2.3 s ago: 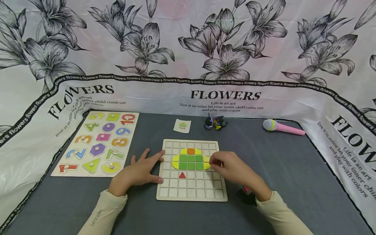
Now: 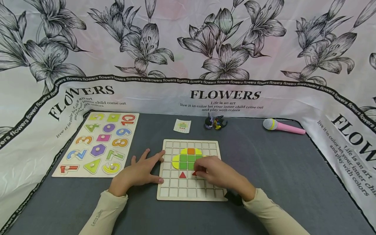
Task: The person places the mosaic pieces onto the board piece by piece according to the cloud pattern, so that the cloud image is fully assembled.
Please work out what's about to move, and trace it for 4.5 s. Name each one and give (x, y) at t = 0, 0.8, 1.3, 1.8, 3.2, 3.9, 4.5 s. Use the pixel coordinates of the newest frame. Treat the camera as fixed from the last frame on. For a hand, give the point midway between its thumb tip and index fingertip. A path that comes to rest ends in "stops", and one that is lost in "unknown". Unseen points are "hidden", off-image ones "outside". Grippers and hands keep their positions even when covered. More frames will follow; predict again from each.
red triangle mosaic piece: (248, 188) (248, 188) (248, 188) (248, 188) (246, 188) (238, 176) (213, 169)
right hand: (198, 173) (193, 174) (193, 174) (193, 174) (246, 187) (238, 175) (215, 168)

